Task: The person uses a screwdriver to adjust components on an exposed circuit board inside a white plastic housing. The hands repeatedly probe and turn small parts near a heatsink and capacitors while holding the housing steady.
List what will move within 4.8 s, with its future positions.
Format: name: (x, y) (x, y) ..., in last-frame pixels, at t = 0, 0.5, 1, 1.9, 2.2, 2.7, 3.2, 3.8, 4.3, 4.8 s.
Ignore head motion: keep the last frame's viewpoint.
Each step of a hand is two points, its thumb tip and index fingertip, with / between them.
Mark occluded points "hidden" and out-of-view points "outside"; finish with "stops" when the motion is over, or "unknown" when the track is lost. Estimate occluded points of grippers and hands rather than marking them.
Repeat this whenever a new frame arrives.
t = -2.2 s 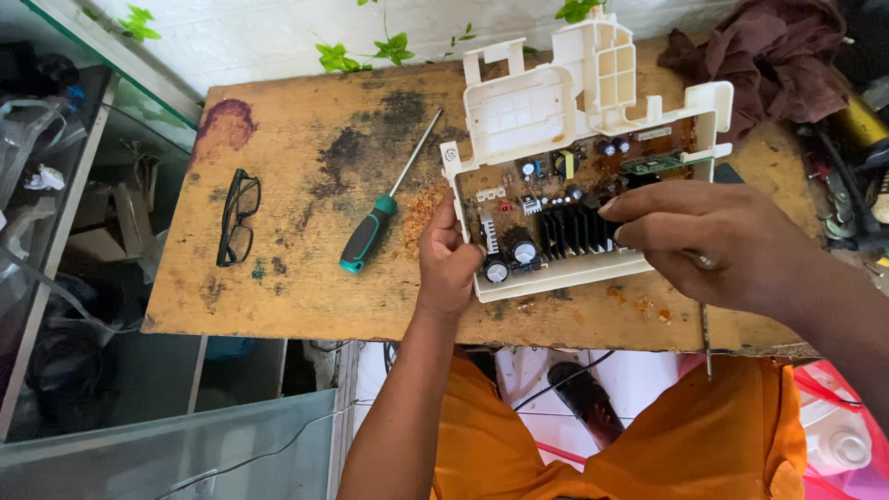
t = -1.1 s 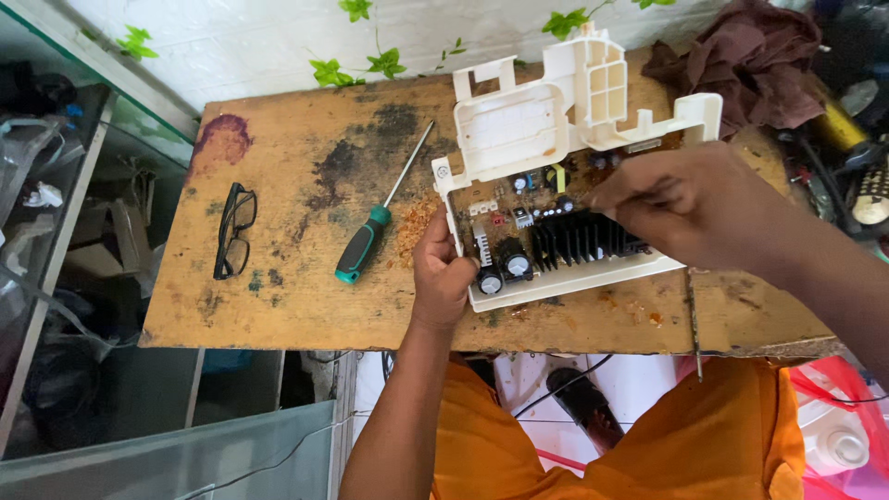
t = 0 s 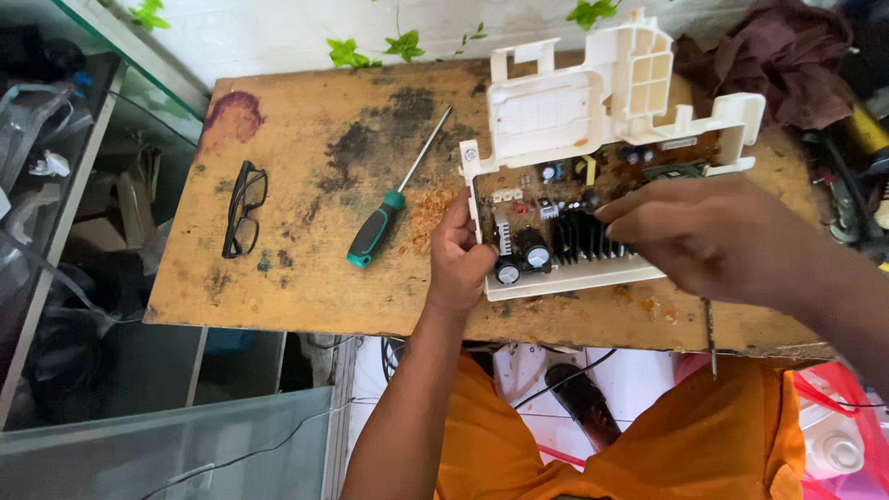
thin metal tweezer-like tool: (650, 232) (652, 239) (689, 221) (718, 208) (682, 209) (674, 205) (683, 210) (676, 221) (679, 216) (701, 204)
right hand: (635, 247)/(612, 243) (636, 252)/(624, 253) (663, 228)/(656, 233) (703, 211)/(668, 210) (662, 217)/(639, 212) (660, 209)/(632, 215) (656, 218)/(646, 229) (663, 232)/(634, 232) (664, 222)/(634, 226) (679, 209)/(658, 210)

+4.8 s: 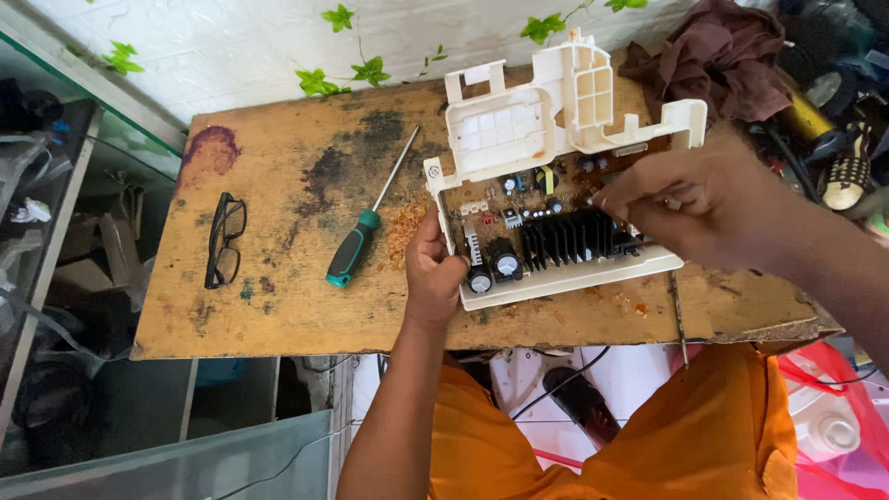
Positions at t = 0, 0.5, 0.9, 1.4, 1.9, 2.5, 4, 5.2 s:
thin metal tweezer-like tool: (646, 200) (637, 202) (621, 186) (625, 205) (628, 189) (622, 184) (635, 272) (637, 316)
right hand: (628, 206)/(608, 209) (618, 210)/(594, 210) (611, 202)/(586, 205) (607, 215)/(591, 224) (623, 202)/(596, 200) (606, 199)/(586, 202) (621, 268)/(606, 265) (636, 323)/(609, 314)

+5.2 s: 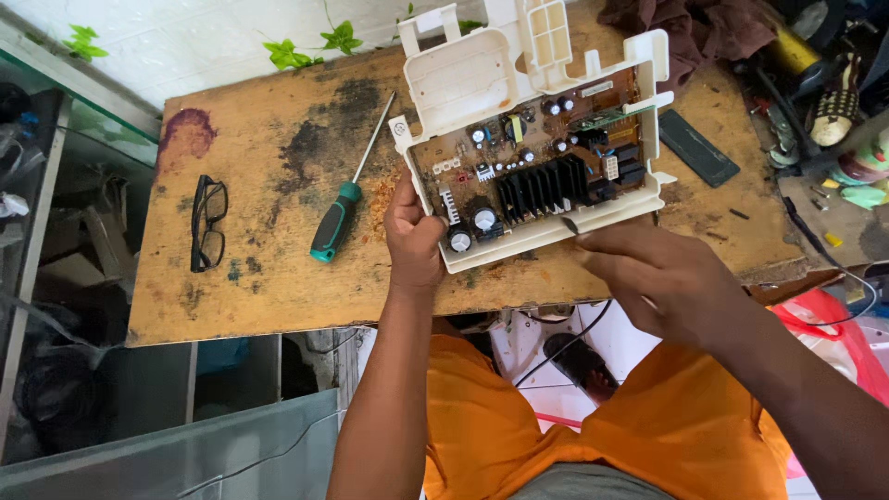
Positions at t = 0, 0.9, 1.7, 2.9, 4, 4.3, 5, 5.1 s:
thin metal tweezer-like tool: (611, 262) (611, 279) (591, 262) (603, 240) (591, 240) (608, 237) stops
right hand: (611, 270)/(584, 263) (605, 290)/(591, 281) (585, 270)/(571, 270) (597, 246)/(575, 243) (595, 248)/(575, 251) (604, 240)/(583, 254) (607, 236)/(590, 242) (609, 233)/(585, 242)

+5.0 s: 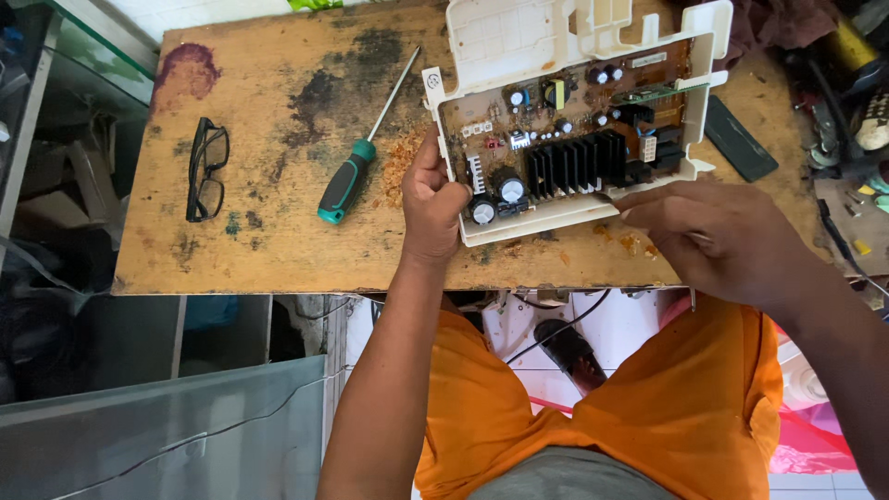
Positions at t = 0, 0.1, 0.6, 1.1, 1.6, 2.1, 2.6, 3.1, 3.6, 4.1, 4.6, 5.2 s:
thin metal tweezer-like tool: (650, 218) (653, 220) (690, 231) (648, 261) (635, 273) (713, 240) (679, 128) (651, 142) (626, 121) (622, 125) (620, 115) (603, 120)
left hand: (466, 184)/(451, 118) (466, 184)/(452, 118) (466, 181)/(457, 119) (472, 204)/(466, 123) (471, 197)/(462, 126) (465, 182)/(471, 111) (472, 185)/(477, 117) (469, 186)/(473, 110) (468, 182)/(468, 108) (467, 181)/(467, 110) (468, 184)/(470, 112) (467, 181)/(465, 106)
right hand: (648, 224)/(629, 229) (653, 221)/(625, 228) (682, 237)/(667, 238) (643, 267)/(626, 261) (635, 284)/(615, 274) (684, 249)/(666, 236) (649, 127)/(637, 118) (631, 141)/(618, 140) (598, 126)/(600, 108) (595, 124)/(592, 115) (590, 116)/(594, 105) (574, 123)/(586, 125)

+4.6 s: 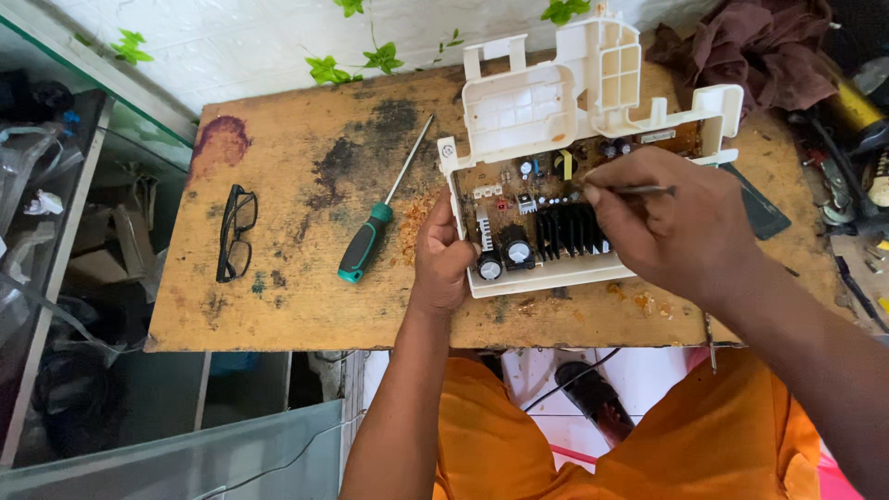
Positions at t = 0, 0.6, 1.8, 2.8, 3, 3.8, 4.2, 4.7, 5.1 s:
thin metal tweezer-like tool: (621, 190) (605, 194) (625, 205) (648, 200) (644, 192) (607, 199) (603, 231) (599, 221) (605, 191)
right hand: (592, 191)/(595, 181) (578, 196)/(589, 198) (591, 205)/(596, 206) (612, 201)/(610, 198) (608, 193)/(605, 193) (590, 209)/(584, 215) (588, 264)/(581, 248) (608, 246)/(576, 232) (596, 199)/(580, 196)

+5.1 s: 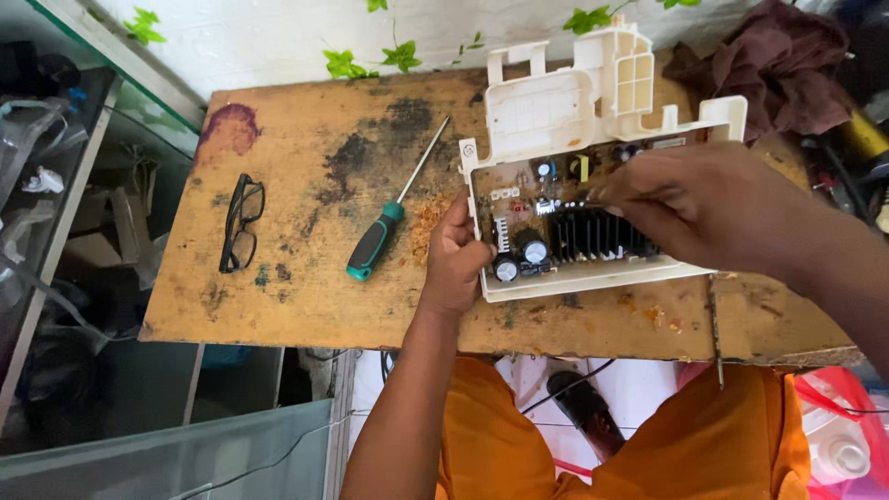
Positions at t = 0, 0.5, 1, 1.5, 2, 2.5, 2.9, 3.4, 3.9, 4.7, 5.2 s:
thin metal tweezer-like tool: (632, 201) (617, 231) (625, 224) (642, 212) (623, 206) (627, 193) (630, 184) (597, 192) (586, 184) (640, 169) (604, 205)
left hand: (492, 248)/(493, 185) (494, 244)/(496, 186) (495, 246)/(500, 186) (493, 240)/(476, 182) (494, 242)/(496, 185) (493, 244)/(503, 187) (492, 244)/(500, 187) (495, 247)/(493, 184) (497, 246)/(498, 186) (498, 243)/(493, 185) (495, 243)/(486, 183)
right hand: (622, 209)/(605, 206) (601, 272)/(594, 258) (637, 233)/(600, 233) (603, 216)/(604, 205) (597, 217)/(598, 215) (605, 208)/(599, 205) (605, 198)/(608, 183) (578, 201)/(588, 204) (567, 195)/(588, 192) (608, 182)/(609, 189) (574, 209)/(588, 219)

